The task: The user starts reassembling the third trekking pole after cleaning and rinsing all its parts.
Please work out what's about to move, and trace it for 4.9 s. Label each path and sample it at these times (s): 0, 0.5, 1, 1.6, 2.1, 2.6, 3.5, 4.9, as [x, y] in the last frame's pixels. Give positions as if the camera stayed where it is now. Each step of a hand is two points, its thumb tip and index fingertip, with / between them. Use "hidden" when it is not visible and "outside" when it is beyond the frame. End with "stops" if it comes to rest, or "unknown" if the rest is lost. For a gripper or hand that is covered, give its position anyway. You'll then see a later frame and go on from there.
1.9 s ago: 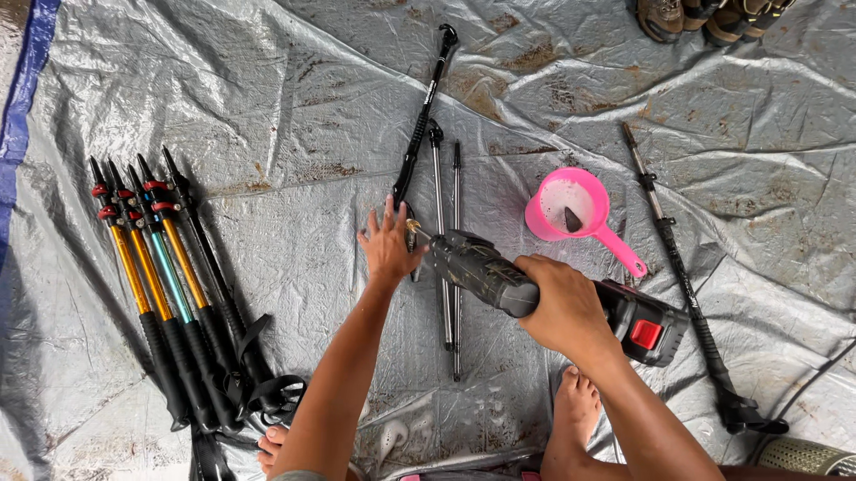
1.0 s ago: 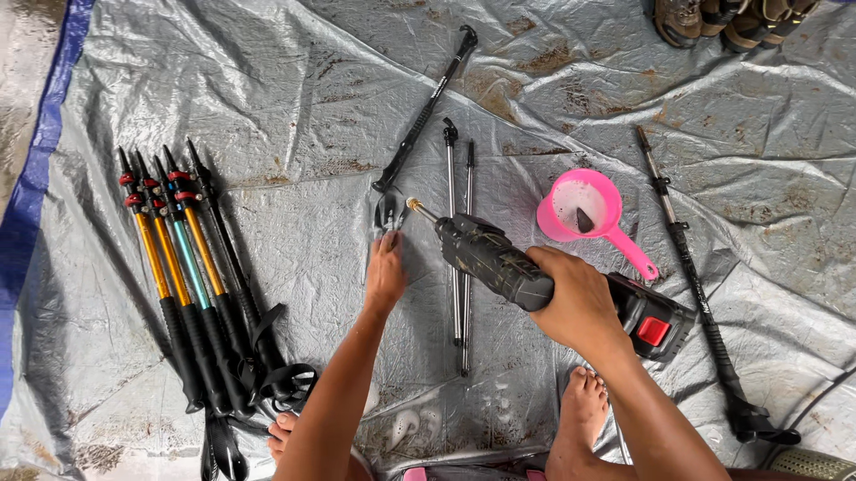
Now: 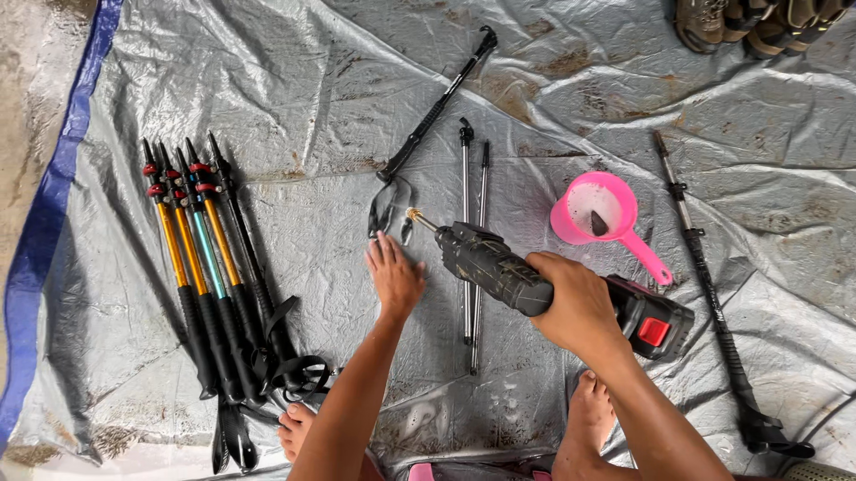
black cordless pressure washer gun: [540, 287] [542, 288] [532, 278] [548, 273] stops
black pole handle section with strap: [436, 107] [434, 108] [435, 107] [435, 109] [435, 106] [435, 107] [433, 106] [441, 134]
left hand: [425, 267]/[389, 237] [427, 274]/[390, 227] [414, 292]/[392, 224] [411, 291]/[395, 220] [412, 290]/[394, 219] [411, 293]/[392, 220] [410, 292]/[393, 223] [413, 227]/[399, 215]
right hand: [544, 310]/[527, 278] [553, 307]/[528, 274] [541, 302]/[519, 273] [555, 294]/[533, 261] [559, 303]/[534, 262] [556, 292]/[533, 251] [552, 296]/[528, 258] [558, 291]/[535, 263]

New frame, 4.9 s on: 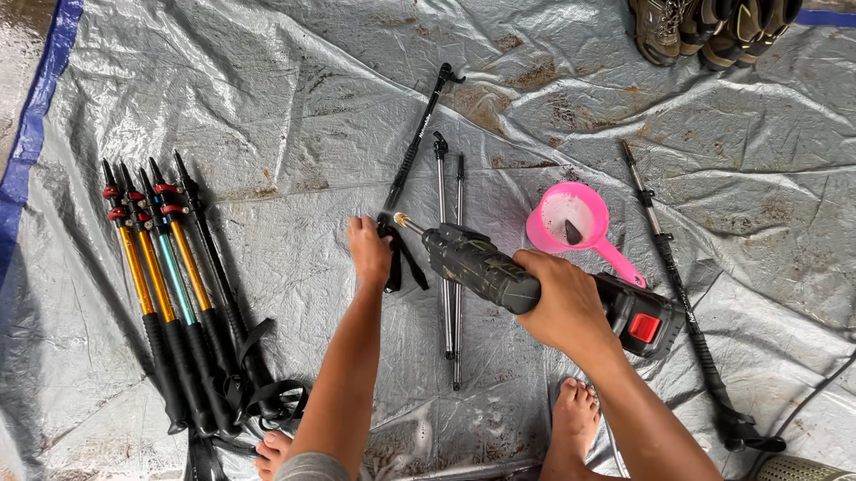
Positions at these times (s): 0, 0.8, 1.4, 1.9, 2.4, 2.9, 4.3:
black cordless pressure washer gun: [527, 286] [526, 286] [522, 270] [529, 261] [520, 261] [515, 261] [509, 251]
black pole handle section with strap: [415, 147] [424, 165] [421, 187] [429, 201] [417, 215] [411, 227] [410, 239]
left hand: [391, 241]/[376, 229] [414, 248]/[405, 241] [419, 267]/[403, 266] [423, 277]/[413, 276] [426, 296]/[412, 288] [423, 264]/[402, 261] [420, 282]/[410, 279]
right hand: [534, 304]/[511, 277] [535, 305]/[511, 274] [533, 287]/[517, 262] [541, 277]/[528, 252] [533, 276]/[520, 254] [526, 277]/[513, 252] [520, 265]/[508, 239]

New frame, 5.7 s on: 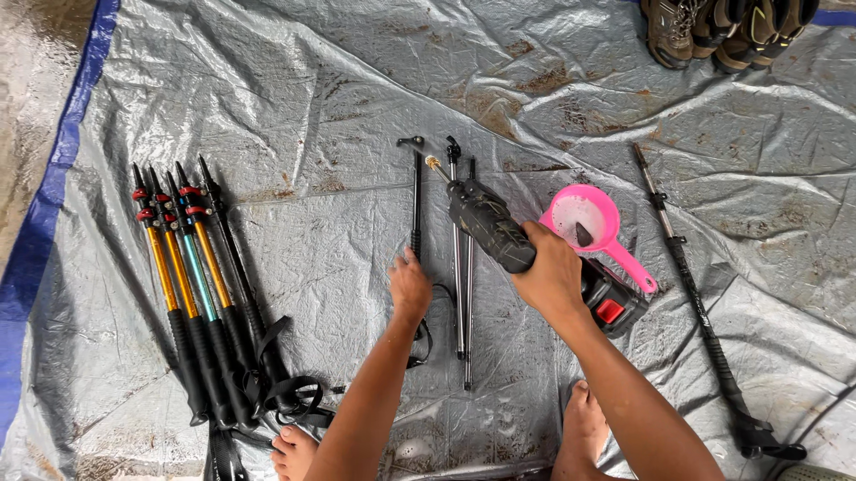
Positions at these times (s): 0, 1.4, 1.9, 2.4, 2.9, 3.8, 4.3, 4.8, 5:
black cordless pressure washer gun: [516, 251] [521, 285] [527, 297] stops
black pole handle section with strap: [416, 238] [417, 237] [431, 280] [439, 286] [435, 286] [448, 316] [445, 315] [437, 330] [438, 333]
silver middle pole section with black clamp: [457, 249] [457, 249] [457, 249] [457, 249] [457, 249] [460, 250] [464, 206] [473, 130] [478, 111]
left hand: [427, 280]/[406, 251] [424, 268]/[404, 246] [441, 308]/[427, 306] [444, 297]/[444, 298] [431, 203]/[433, 194] [455, 213]/[462, 203] [449, 201]/[458, 199] [461, 221]/[456, 213] [471, 234]/[463, 223]
right hand: [526, 263]/[517, 243] [533, 322]/[529, 292] [492, 276]/[490, 280] [432, 261]/[432, 262] [443, 233]/[429, 226] [454, 274]/[464, 274] [448, 234]/[451, 225] [469, 181]/[461, 162] [470, 169]/[462, 148]

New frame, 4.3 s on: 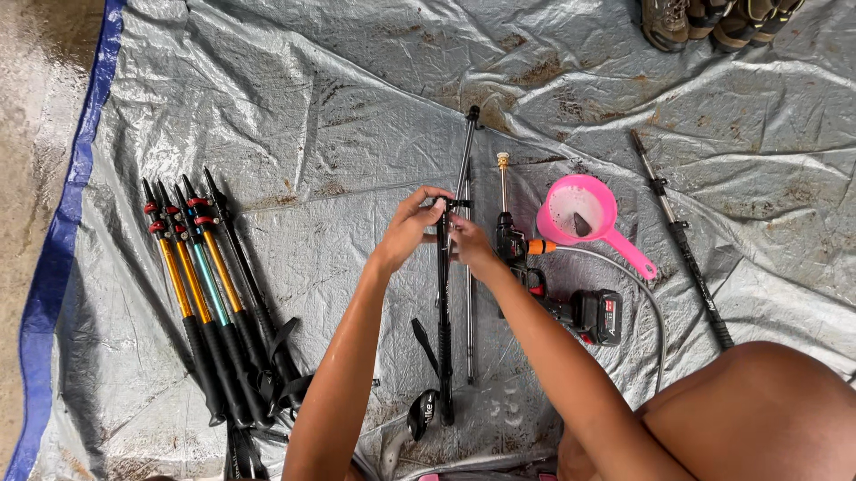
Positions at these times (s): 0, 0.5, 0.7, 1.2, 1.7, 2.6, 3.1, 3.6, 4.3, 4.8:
black pole handle section with strap: [444, 307] [437, 322] [437, 325] [437, 328] [443, 336] [446, 335] [436, 337] [447, 324] stops
silver middle pole section with black clamp: [459, 200] [458, 125] [459, 107] [428, 105] [478, 81] [487, 83] [456, 84] [441, 78] [451, 79] [443, 79]
left hand: [441, 197]/[451, 194] [453, 216]/[450, 207] [463, 227]/[456, 217] [459, 233]/[449, 219] [451, 250]/[465, 218] [474, 243]/[480, 215] [470, 231]/[460, 197] [468, 217]/[459, 200] [461, 223]/[454, 208] [460, 218]/[447, 200]
right hand: [447, 229]/[450, 219] [461, 175]/[453, 158] [460, 163]/[452, 143] [442, 198]/[437, 190] [463, 150]/[455, 136] [473, 146]/[467, 138] [452, 161]/[445, 156] [441, 177]/[433, 168] [442, 173]/[434, 187] [434, 187]/[444, 185]

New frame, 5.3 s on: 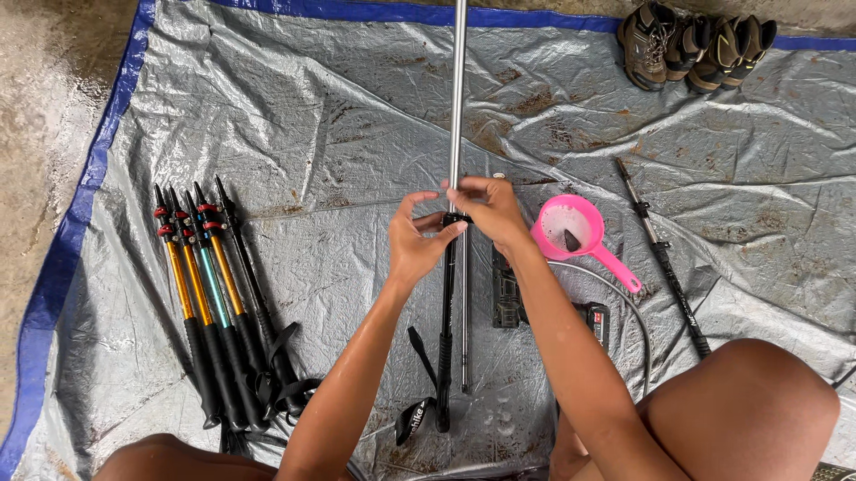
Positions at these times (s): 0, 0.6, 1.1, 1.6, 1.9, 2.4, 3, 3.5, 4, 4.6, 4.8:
silver middle pole section with black clamp: [457, 100] [471, 116] [461, 135] [459, 155] [465, 166] [461, 181] [457, 191] [460, 194] [450, 189] [446, 192] [444, 193]
left hand: [463, 225]/[436, 195] [473, 227]/[443, 190] [470, 224]/[438, 186] [468, 225]/[440, 183] [470, 230]/[446, 192] [470, 230]/[442, 194] [469, 224]/[444, 193] [473, 222]/[457, 194] [466, 215]/[453, 193] [452, 214]/[440, 169] [452, 218]/[445, 178]
right hand: [437, 189]/[445, 188] [451, 192]/[452, 192] [446, 201]/[459, 195] [453, 202]/[454, 201] [457, 181]/[457, 184] [454, 198]/[461, 195] [459, 173]/[464, 177] [459, 184]/[464, 179] [467, 180]/[461, 177] [456, 294]/[470, 280] [455, 278]/[464, 271]

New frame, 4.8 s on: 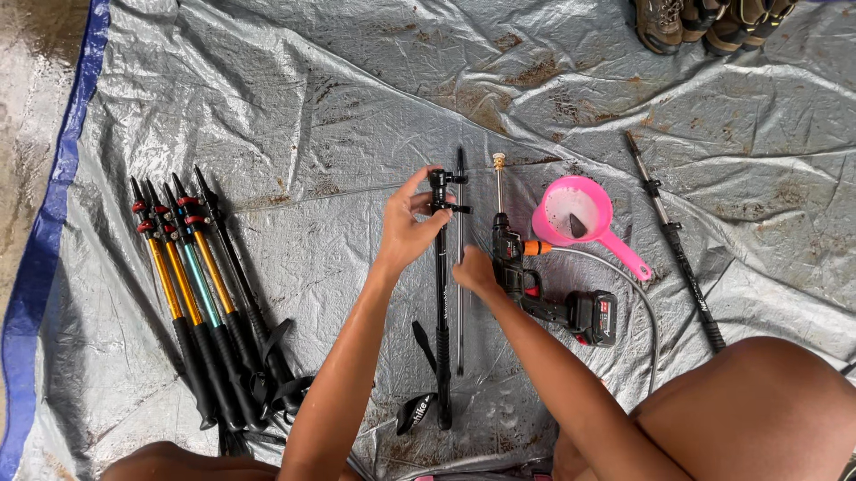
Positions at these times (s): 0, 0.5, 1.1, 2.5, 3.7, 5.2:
black pole handle section with strap: [443, 315] [436, 338] [441, 350] [446, 360] stops
silver middle pole section with black clamp: [439, 184] [429, 206] [433, 218] [452, 237] [460, 234] [462, 235]
thin silver lower pole section with tip: [461, 262] [464, 154] [446, 140] [512, 93] [489, 76] [478, 94]
left hand: [448, 211]/[440, 167] [445, 199]/[441, 196] [447, 215]/[447, 207] [461, 242]/[464, 223] [465, 238]/[465, 215] [468, 240]/[458, 216]
right hand: [455, 266]/[464, 257] [469, 169]/[468, 156] [443, 208]/[454, 191] [509, 107]/[501, 93] [474, 120]/[475, 105] [467, 134]/[463, 128]

